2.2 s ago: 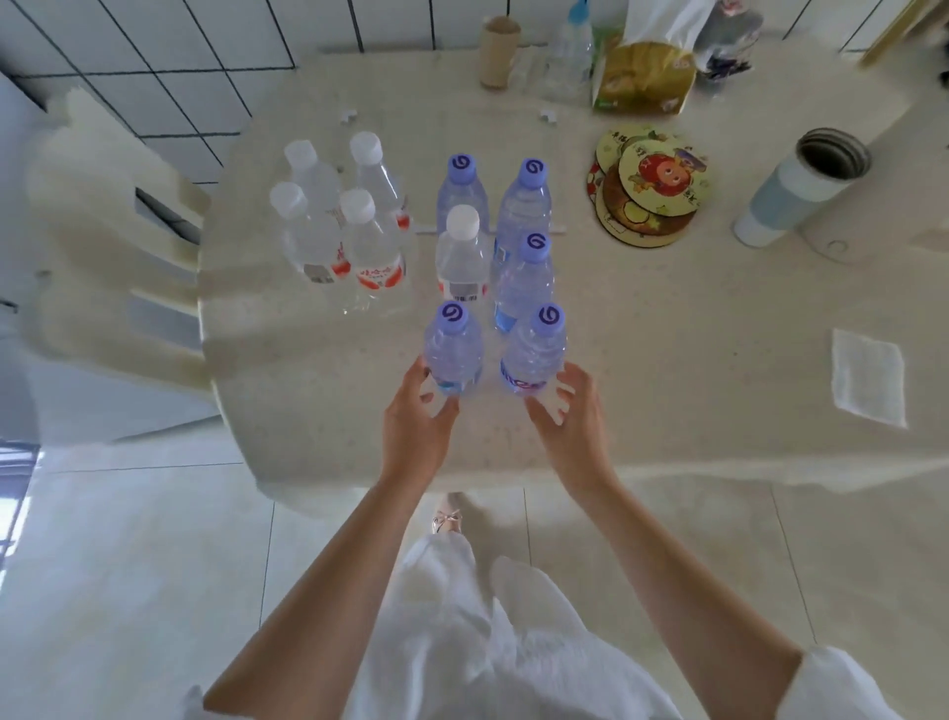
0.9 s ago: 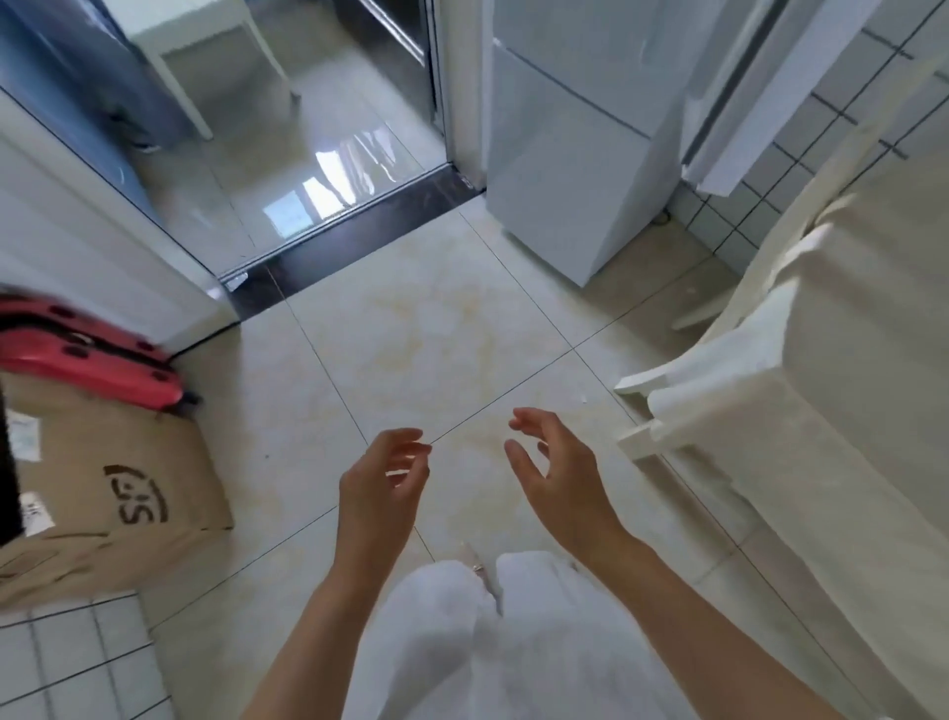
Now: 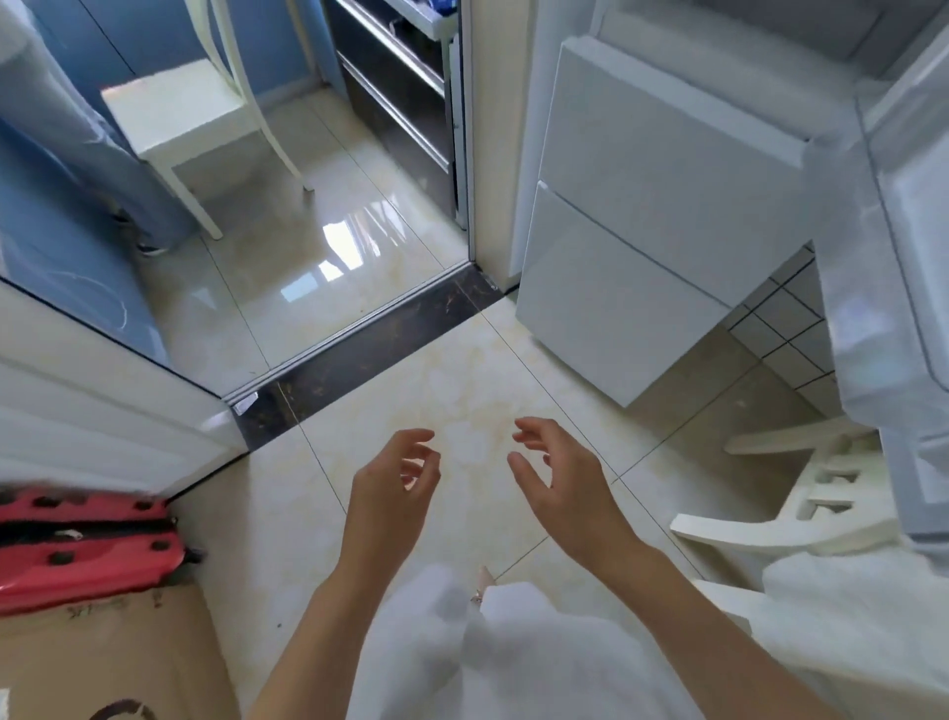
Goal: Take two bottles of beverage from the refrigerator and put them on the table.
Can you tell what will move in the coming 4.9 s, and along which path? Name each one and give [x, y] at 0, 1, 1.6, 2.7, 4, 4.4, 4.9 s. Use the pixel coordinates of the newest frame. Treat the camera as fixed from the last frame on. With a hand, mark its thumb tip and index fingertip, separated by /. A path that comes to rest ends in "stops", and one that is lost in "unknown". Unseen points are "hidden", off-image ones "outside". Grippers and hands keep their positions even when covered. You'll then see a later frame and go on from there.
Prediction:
yellow-labelled drink bottle: hidden hidden outside outside outside outside [541, 57]
white-capped water bottle with red label: hidden hidden outside outside outside outside [552, 137]
left hand: [432, 459]/[436, 439] [571, 43]/[584, 35] outside outside outside outside [533, 126]/[535, 114]
right hand: [511, 454]/[513, 421] [630, 37]/[642, 35] outside outside outside [665, 8]/outside [525, 165]/[554, 196]

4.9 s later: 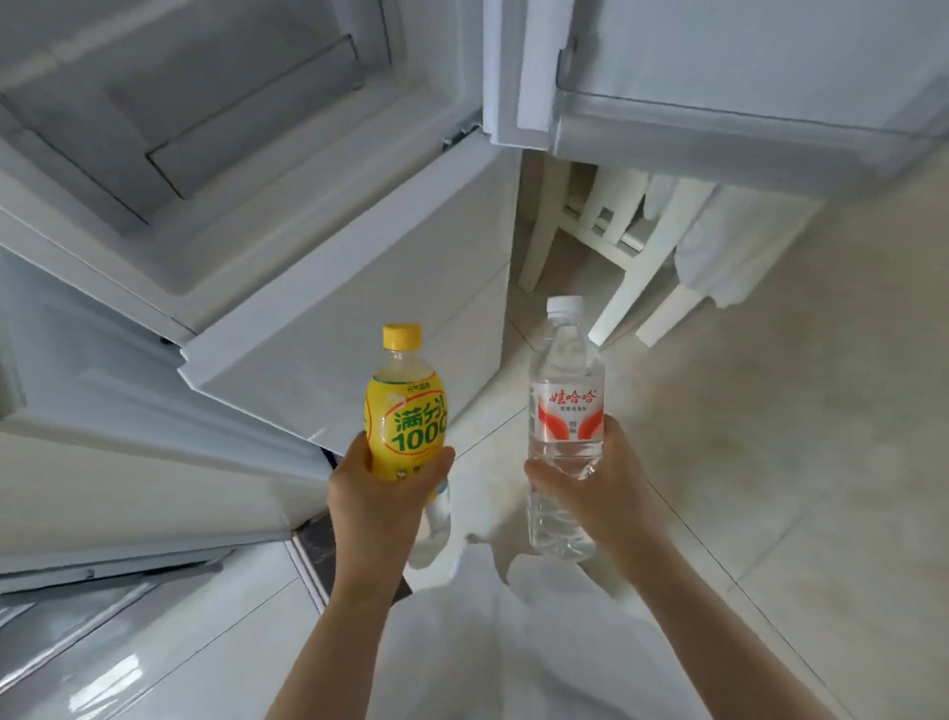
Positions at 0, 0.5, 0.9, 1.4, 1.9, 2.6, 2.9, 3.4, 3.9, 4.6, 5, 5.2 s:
yellow-labelled drink bottle: [408, 434] [832, 505] outside outside outside outside [919, 37] [859, 36] [846, 55] stops
white-capped water bottle with red label: [566, 428] outside outside outside outside outside outside outside [888, 31] stops
left hand: [447, 453]/[413, 447] [824, 534]/[785, 505] outside outside outside outside [931, 67]/[906, 58] [872, 52]/[843, 43] [861, 66]/[824, 59] [870, 60]/[834, 56] [869, 82]/[840, 78] [926, 109]/[911, 99]
right hand: [525, 468]/[561, 429] [889, 603]/[933, 572] outside outside outside outside outside [873, 56]/[890, 8] [860, 78]/[859, 40] [863, 73]/[859, 45] [904, 58]/[886, 51] [946, 85]/[919, 79]

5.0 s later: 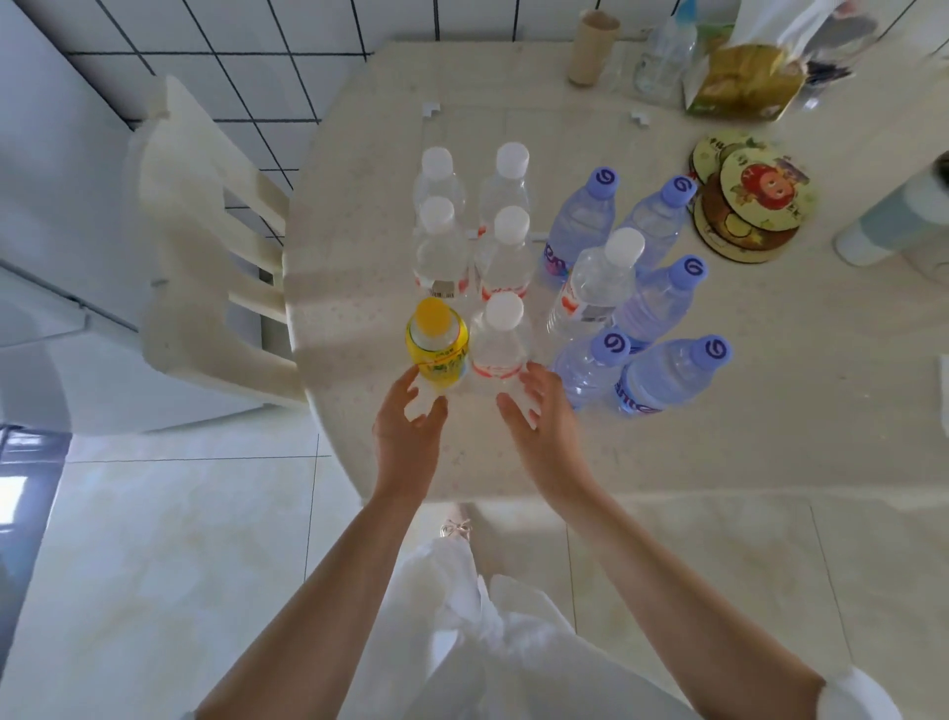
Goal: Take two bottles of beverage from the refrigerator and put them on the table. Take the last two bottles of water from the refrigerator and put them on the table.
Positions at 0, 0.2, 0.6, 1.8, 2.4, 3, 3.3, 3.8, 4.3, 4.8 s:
left hand: [440, 399]/[419, 368] [442, 489]/[431, 463] outside outside outside outside outside outside outside outside
right hand: [497, 399]/[523, 369] [501, 476]/[513, 438] [473, 701]/[465, 643] outside outside outside outside outside outside outside

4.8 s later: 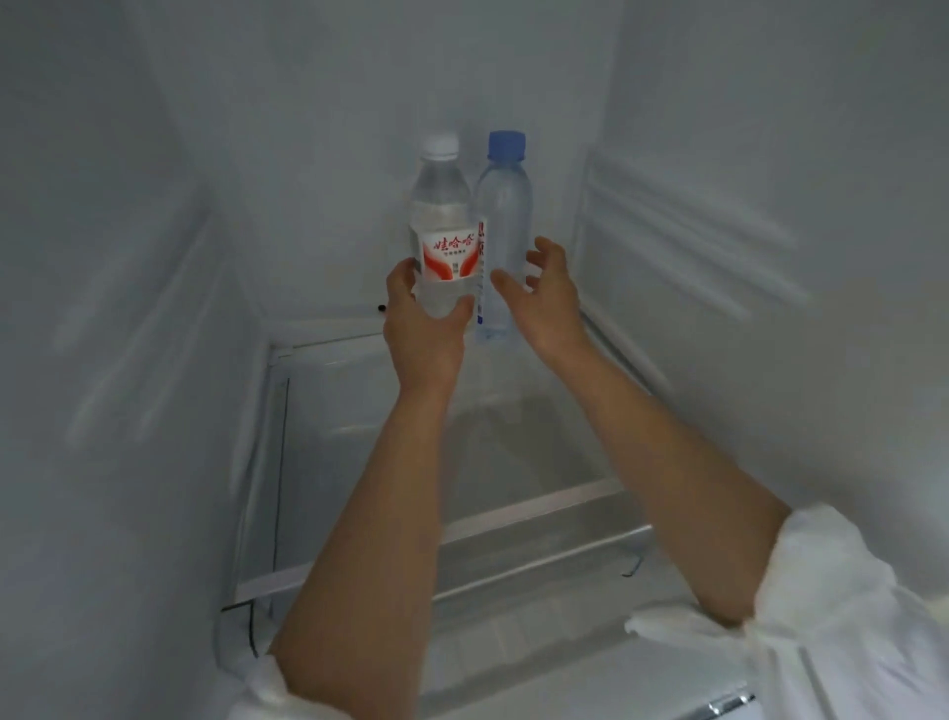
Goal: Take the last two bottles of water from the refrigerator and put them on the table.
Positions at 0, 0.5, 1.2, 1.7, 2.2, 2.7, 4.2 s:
white-capped water bottle with red label: [443, 235] [438, 241] [481, 317] [545, 635] outside hidden hidden
clear water bottle with plain blue cap: [501, 235] [514, 239] [667, 354] outside outside hidden hidden
left hand: [472, 293]/[417, 260] [482, 300]/[427, 269] [610, 439]/[498, 369] outside unknown
right hand: [492, 269]/[534, 239] [482, 278]/[517, 250] [653, 444]/[726, 362] outside outside unknown

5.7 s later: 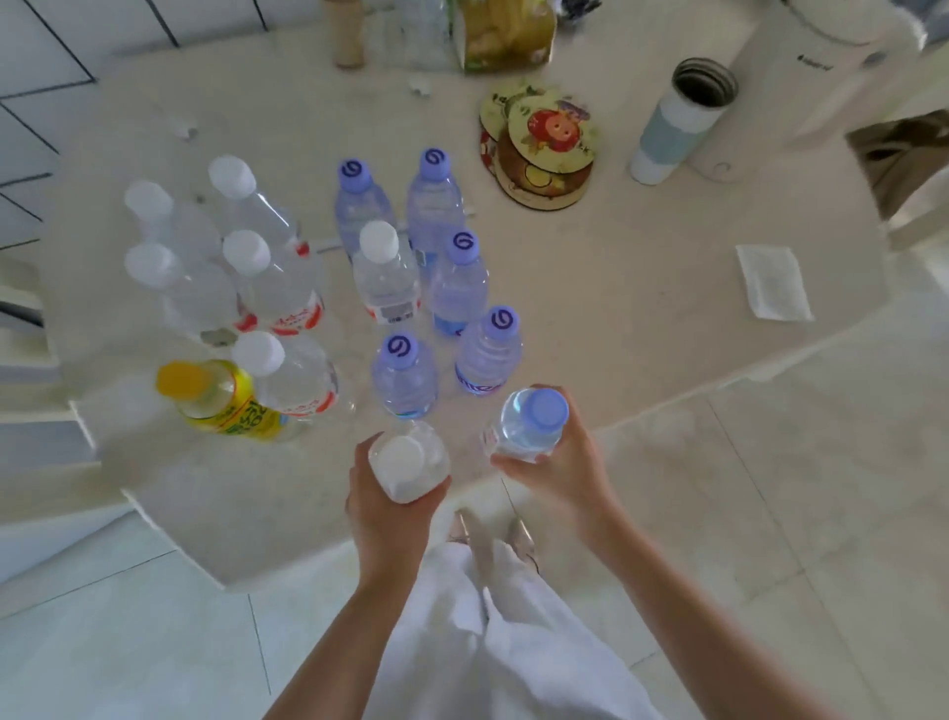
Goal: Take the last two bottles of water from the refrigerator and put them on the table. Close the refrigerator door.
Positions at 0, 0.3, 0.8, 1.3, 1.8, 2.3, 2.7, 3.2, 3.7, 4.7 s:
white-capped water bottle with red label: [409, 460] [424, 446] [424, 445] [419, 445] [422, 448] [422, 448] [422, 448] [422, 448] [422, 448] hidden
clear water bottle with plain blue cap: [526, 425] [521, 409] [522, 406] [525, 403] [512, 391] [512, 391] [512, 391] [512, 391] [512, 391] hidden
left hand: [450, 475]/[391, 443] [464, 459]/[398, 431] [459, 474]/[411, 420] [455, 473]/[406, 424] [428, 522]/[391, 486] outside outside outside outside unknown
right hand: [497, 462]/[523, 408] [503, 445]/[518, 392] [499, 445]/[517, 385] [493, 437]/[514, 386] [533, 467]/[545, 426] [540, 675]/[526, 635] outside outside unknown

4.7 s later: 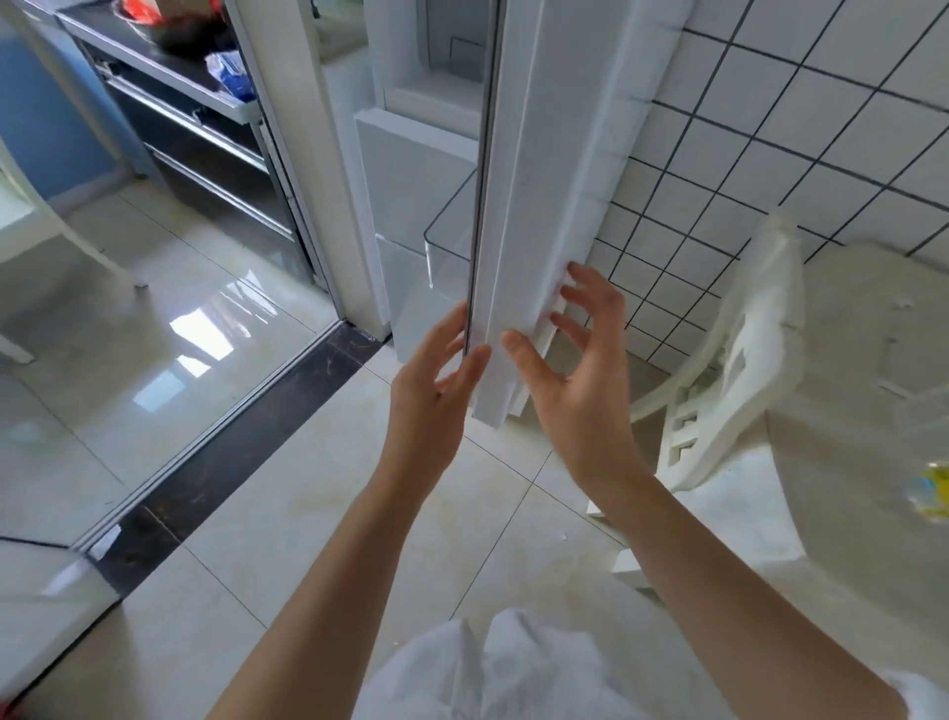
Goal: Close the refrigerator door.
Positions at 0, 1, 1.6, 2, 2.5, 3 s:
white upper refrigerator door: [549, 193] [449, 40] outside outside outside [512, 7]
left hand: [482, 346]/[474, 302] [271, 119]/[274, 102] [311, 43]/[324, 36] [340, 29]/[343, 21] [348, 20]/[352, 17] [344, 40]/[343, 25]
right hand: [507, 332]/[571, 270] [293, 138]/[312, 73] [354, 72]/[332, 44] [394, 59]/[368, 38] [396, 47]/[375, 40] [398, 73]/[365, 34]

